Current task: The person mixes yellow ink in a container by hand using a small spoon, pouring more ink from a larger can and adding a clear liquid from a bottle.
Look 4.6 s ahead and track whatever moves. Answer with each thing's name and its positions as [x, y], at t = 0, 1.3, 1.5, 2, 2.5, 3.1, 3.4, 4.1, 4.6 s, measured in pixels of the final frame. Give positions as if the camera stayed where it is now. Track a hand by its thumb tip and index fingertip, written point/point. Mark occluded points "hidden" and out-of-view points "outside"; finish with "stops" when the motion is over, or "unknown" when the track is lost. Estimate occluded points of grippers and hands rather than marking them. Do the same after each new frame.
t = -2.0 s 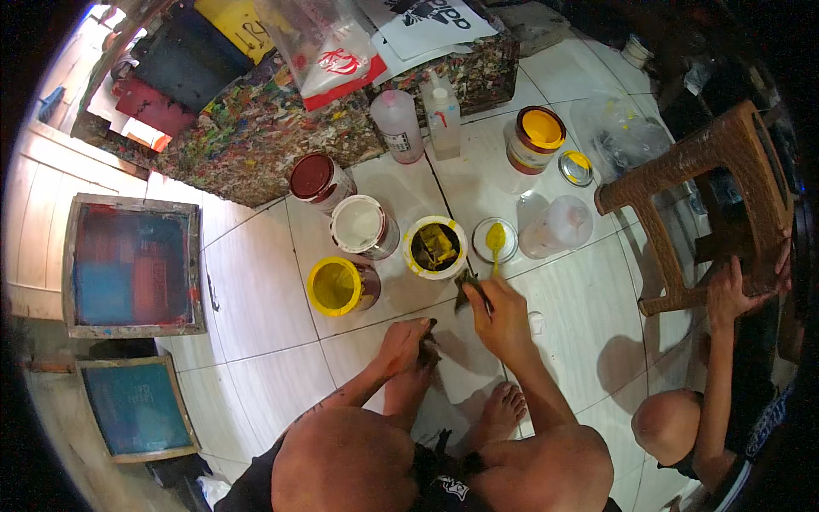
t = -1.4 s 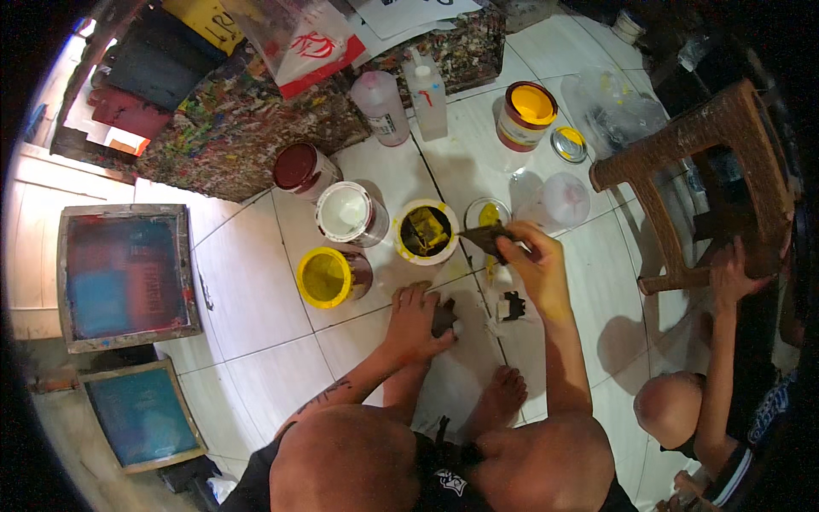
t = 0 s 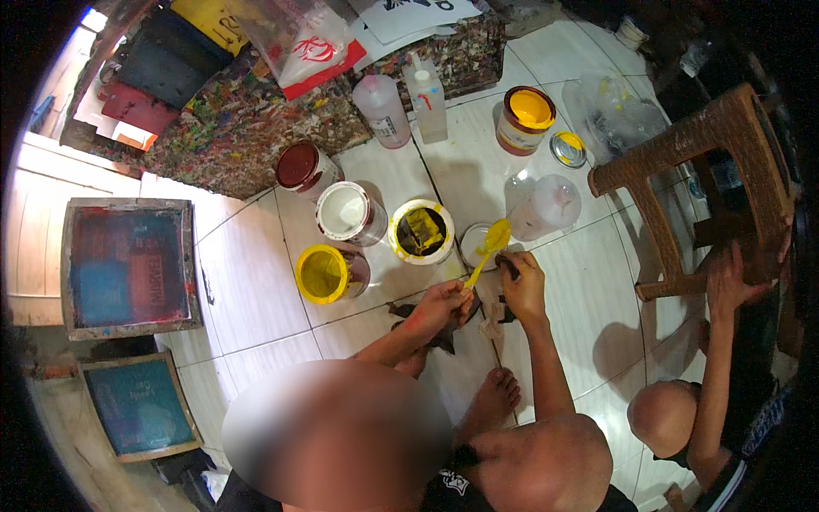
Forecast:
metal spoon coated in yellow ink: [484, 260] [402, 267] [399, 269] [401, 264] [409, 264] [395, 255] [396, 249] [401, 257] [398, 258]
small dark rag with yellow stains: [508, 265] [415, 234] [414, 235] [420, 225] [429, 231] [411, 240] [405, 249] [427, 221] [415, 230]
left hand: [469, 288]/[471, 298] [402, 304]/[404, 307] [401, 304]/[403, 309] [400, 305]/[402, 308] [393, 301]/[399, 304] [388, 283]/[399, 303] [392, 278]/[399, 307] [391, 284]/[399, 315] [391, 292]/[398, 325]
right hand: [508, 269]/[505, 256] [425, 247]/[413, 240] [429, 250]/[415, 242] [437, 245]/[418, 236] [452, 248]/[435, 238] [424, 257]/[404, 238] [426, 266]/[405, 255] [424, 225]/[420, 212] [419, 232]/[414, 222]

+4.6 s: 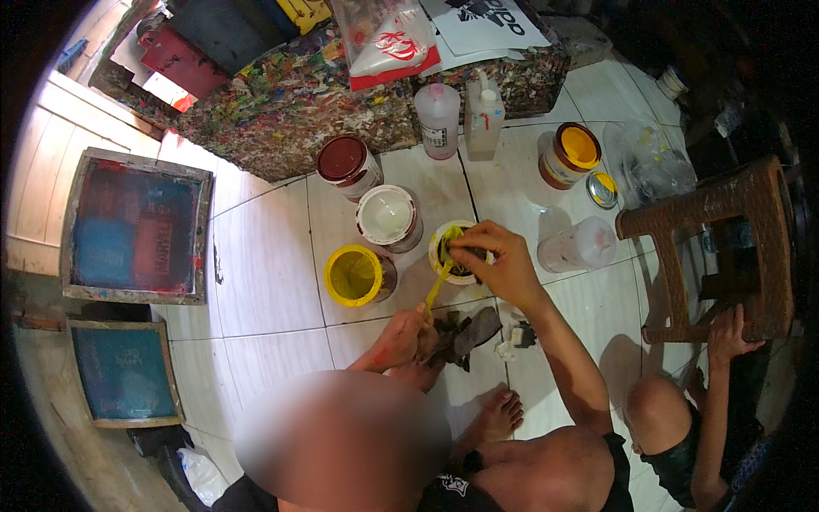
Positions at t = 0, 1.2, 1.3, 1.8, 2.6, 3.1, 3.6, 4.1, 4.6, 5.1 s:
metal spoon coated in yellow ink: [443, 273] [435, 270] [435, 270] [433, 272] [436, 275] [439, 272] [440, 276] [434, 258] [435, 253] [431, 250]
small dark rag with yellow stains: [458, 247] [468, 243] [466, 242] [461, 250] [453, 255] [466, 248] [459, 245] [481, 252] [466, 252] [482, 237]
left hand: [422, 304]/[422, 337] [408, 300]/[410, 330] [409, 301]/[409, 330] [411, 303]/[409, 335] [413, 305]/[411, 337] [410, 302]/[407, 337] [408, 305]/[402, 336] [400, 287]/[396, 326] [411, 285]/[410, 321] [405, 280]/[406, 316]
right hand: [462, 249]/[458, 238] [469, 250]/[463, 236] [468, 247]/[462, 232] [464, 255]/[460, 241] [457, 263]/[450, 254] [470, 259]/[465, 246] [468, 255]/[464, 240] [481, 238]/[470, 238] [463, 232]/[451, 235] [485, 222]/[476, 220]

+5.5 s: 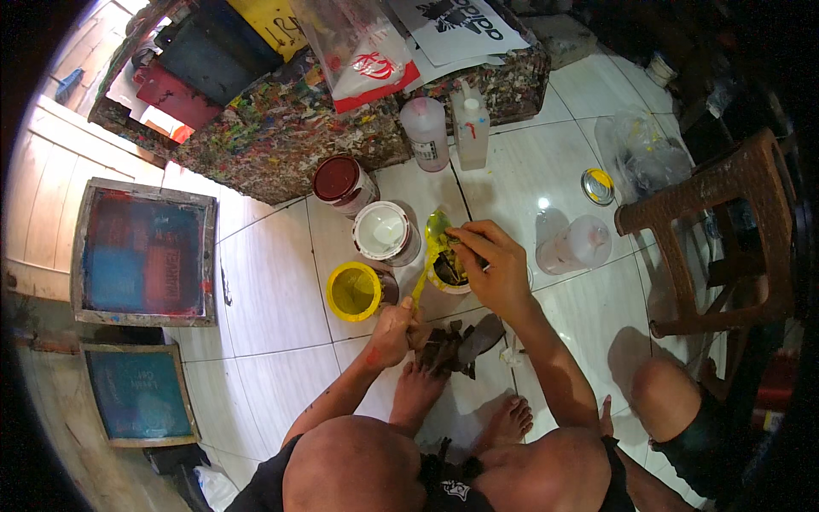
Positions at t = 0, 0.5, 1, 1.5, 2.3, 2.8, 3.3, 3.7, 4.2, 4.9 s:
metal spoon coated in yellow ink: [427, 262] [431, 267] [441, 282] [442, 287] [443, 283] [436, 281] [433, 278] [423, 264] [427, 273] [425, 276]
small dark rag with yellow stains: [450, 244] [449, 260] [457, 244] [464, 263] [465, 269] [455, 265] [456, 257] [486, 252] [469, 247] [449, 272]
left hand: [404, 294]/[406, 330] [410, 298]/[409, 331] [415, 309]/[411, 340] [416, 310]/[417, 342] [415, 312]/[414, 345] [411, 309]/[408, 344] [409, 308]/[406, 340] [403, 308]/[401, 338] [413, 313]/[404, 315] [413, 315]/[404, 317]
right hand: [457, 252]/[449, 234] [453, 255]/[446, 239] [451, 251]/[443, 237] [461, 263]/[454, 247] [463, 272]/[457, 254] [454, 271]/[446, 254] [453, 270]/[446, 252] [481, 251]/[480, 235] [478, 252]/[473, 231] [459, 269]/[453, 255]

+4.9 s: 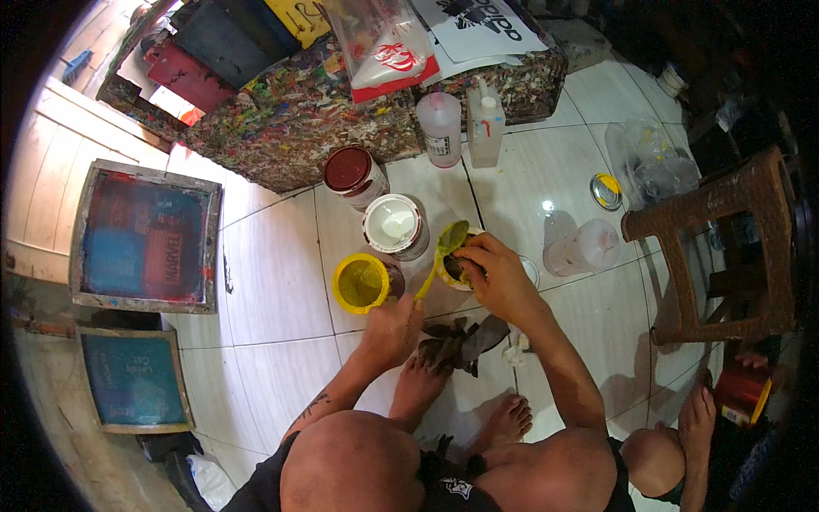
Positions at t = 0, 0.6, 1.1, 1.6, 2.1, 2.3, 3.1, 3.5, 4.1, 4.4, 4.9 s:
metal spoon coated in yellow ink: [434, 269] [414, 263] [447, 289] [458, 295] [454, 300] [462, 298] [452, 298] [455, 297] stops
gray-brown cloth scrap: [486, 334] [482, 338] [495, 280] [488, 271] [477, 266] [503, 235] [472, 273] [478, 270] [484, 267] [480, 269] [489, 274]
left hand: [420, 308]/[411, 310] [399, 305]/[393, 315] [428, 329]/[421, 332] [437, 341]/[430, 340] [441, 345]/[432, 343] [435, 347]/[427, 350] [434, 338]/[430, 344] [434, 336]/[428, 352] [436, 334]/[432, 353] stops
right hand: [469, 263]/[463, 249] [490, 343]/[490, 331] [516, 285]/[509, 260] [491, 273]/[489, 265] [474, 269]/[481, 265] [501, 252]/[505, 253] [476, 278]/[470, 265] [482, 273]/[486, 250] [473, 263]/[472, 249] [468, 265]/[463, 257] [479, 258]/[470, 267]

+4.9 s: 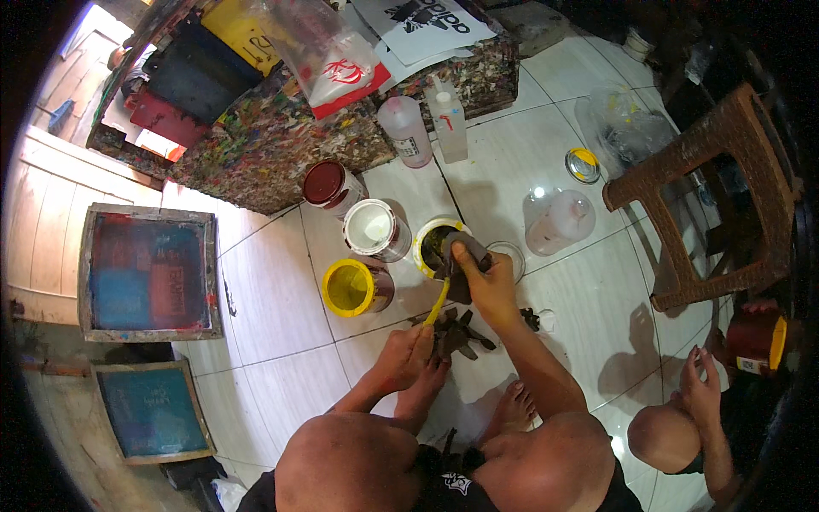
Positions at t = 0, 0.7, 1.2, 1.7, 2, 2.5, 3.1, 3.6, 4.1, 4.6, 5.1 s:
metal spoon coated in yellow ink: [444, 291] [444, 286] [421, 275] [426, 278] [421, 276] [408, 262] [425, 281] [412, 265] [415, 260] stops
gray-brown cloth scrap: [463, 262] [470, 259] [497, 261] [450, 251] [461, 248] [478, 268] [478, 266] [458, 283] [428, 278] [420, 278] [421, 282]
left hand: [427, 330]/[427, 344] [423, 326]/[422, 342] [397, 314]/[397, 341] [411, 314]/[407, 340] [400, 309]/[404, 333] [381, 302]/[384, 328] [386, 308]/[377, 335] [405, 306]/[405, 327] [411, 309]/[419, 325] stops
right hand: [454, 249]/[448, 259] [467, 246]/[470, 266] [495, 256]/[482, 229] [450, 264]/[440, 249] [462, 261]/[453, 247] [492, 254]/[476, 240] [471, 252]/[462, 230] [464, 284]/[455, 259] [430, 305]/[415, 280] [436, 316]/[407, 290] [434, 316]/[412, 293]

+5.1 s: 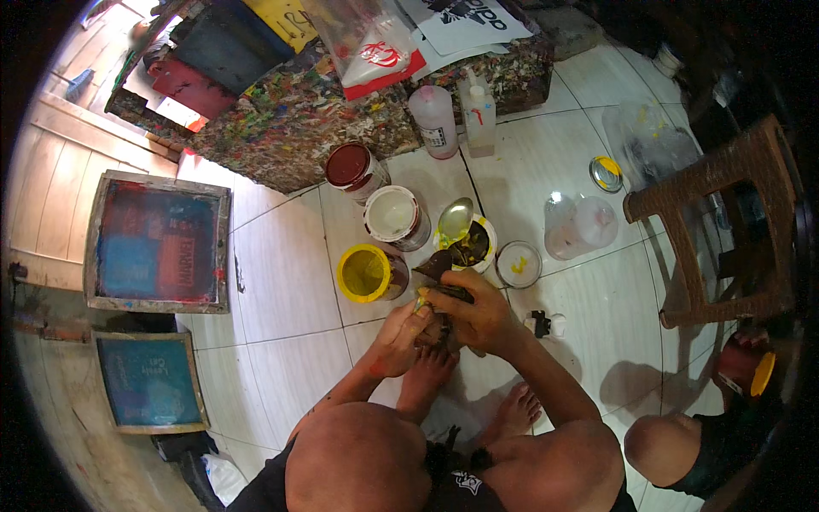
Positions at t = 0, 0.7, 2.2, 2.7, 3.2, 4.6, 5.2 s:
metal spoon coated in yellow ink: [440, 248] [439, 254] [432, 271] [362, 265] [343, 285] [359, 289] [350, 287]
gray-brown cloth scrap: [442, 274] [459, 270] [501, 265] [516, 298] [527, 327] [476, 331] [488, 344]
left hand: [425, 304]/[431, 320] [418, 306]/[419, 327] [405, 318]/[405, 344] [340, 310]/[342, 330] [334, 301]/[327, 328] [358, 293]/[354, 314] [499, 355]/[494, 295]
right hand: [450, 310]/[432, 284] [455, 274]/[447, 278] [511, 238]/[489, 240] [565, 272]/[560, 302] [531, 303]/[524, 323] [474, 346]/[473, 317] [492, 342]/[483, 330]

